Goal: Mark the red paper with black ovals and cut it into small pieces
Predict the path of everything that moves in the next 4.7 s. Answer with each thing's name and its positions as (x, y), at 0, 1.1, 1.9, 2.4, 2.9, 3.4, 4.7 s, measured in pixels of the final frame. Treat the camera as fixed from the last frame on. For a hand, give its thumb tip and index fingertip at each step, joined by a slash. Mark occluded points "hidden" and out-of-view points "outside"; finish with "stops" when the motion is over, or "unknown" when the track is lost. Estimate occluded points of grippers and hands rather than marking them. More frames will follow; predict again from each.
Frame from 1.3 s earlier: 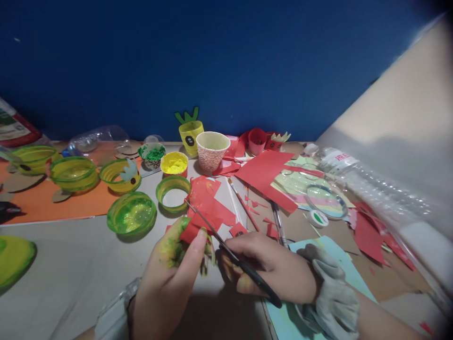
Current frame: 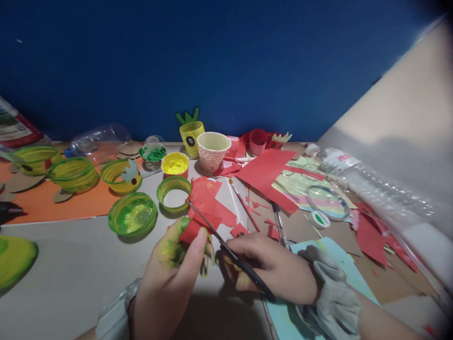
left hand: (199, 230)/(202, 245) (203, 230)/(204, 247) (196, 230)/(200, 253) (200, 235)/(204, 242) (202, 233)/(212, 235) (201, 236)/(211, 243) (200, 234)/(210, 253)
right hand: (222, 289)/(247, 273) (222, 286)/(242, 278) (223, 299)/(226, 279) (229, 308)/(234, 285) (226, 293)/(232, 278) (229, 302)/(236, 282) (228, 302)/(228, 283)

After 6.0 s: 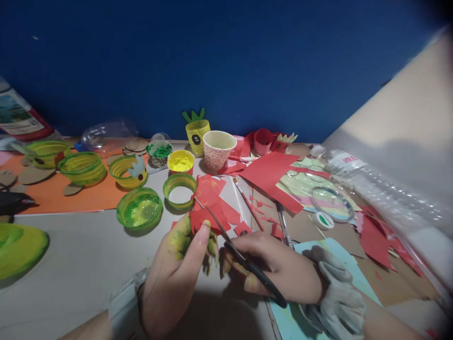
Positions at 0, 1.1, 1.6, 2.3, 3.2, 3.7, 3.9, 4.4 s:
left hand: (203, 224)/(218, 229) (202, 221)/(216, 225) (200, 223)/(214, 224) (201, 222)/(212, 237) (203, 221)/(206, 246) (200, 224)/(206, 246) (201, 223)/(209, 240) (200, 224)/(209, 243)
right hand: (234, 294)/(238, 279) (235, 286)/(243, 278) (234, 283)/(244, 277) (231, 282)/(243, 277) (233, 280)/(241, 276) (228, 277)/(239, 277) stops

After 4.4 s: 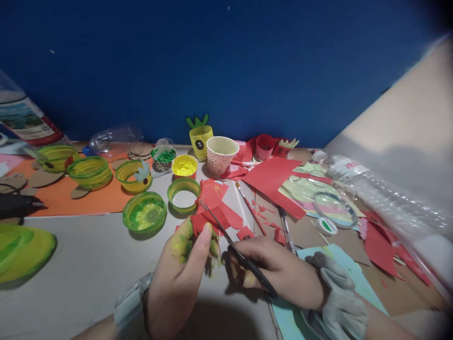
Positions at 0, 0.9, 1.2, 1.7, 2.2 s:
black-handled scissors: (231, 244) (235, 239) (262, 217) (256, 229) (256, 231)
small red paper piece: (204, 224) (204, 219) (224, 229) (223, 245) (222, 244)
left hand: (205, 228)/(213, 247) (203, 224)/(207, 242) (226, 233)/(225, 247) (230, 237)/(233, 243) (226, 233)/(227, 238)
right hand: (232, 284)/(242, 284) (234, 272)/(230, 265) (236, 250)/(238, 233) (229, 261)/(239, 252) (228, 259)/(239, 254)

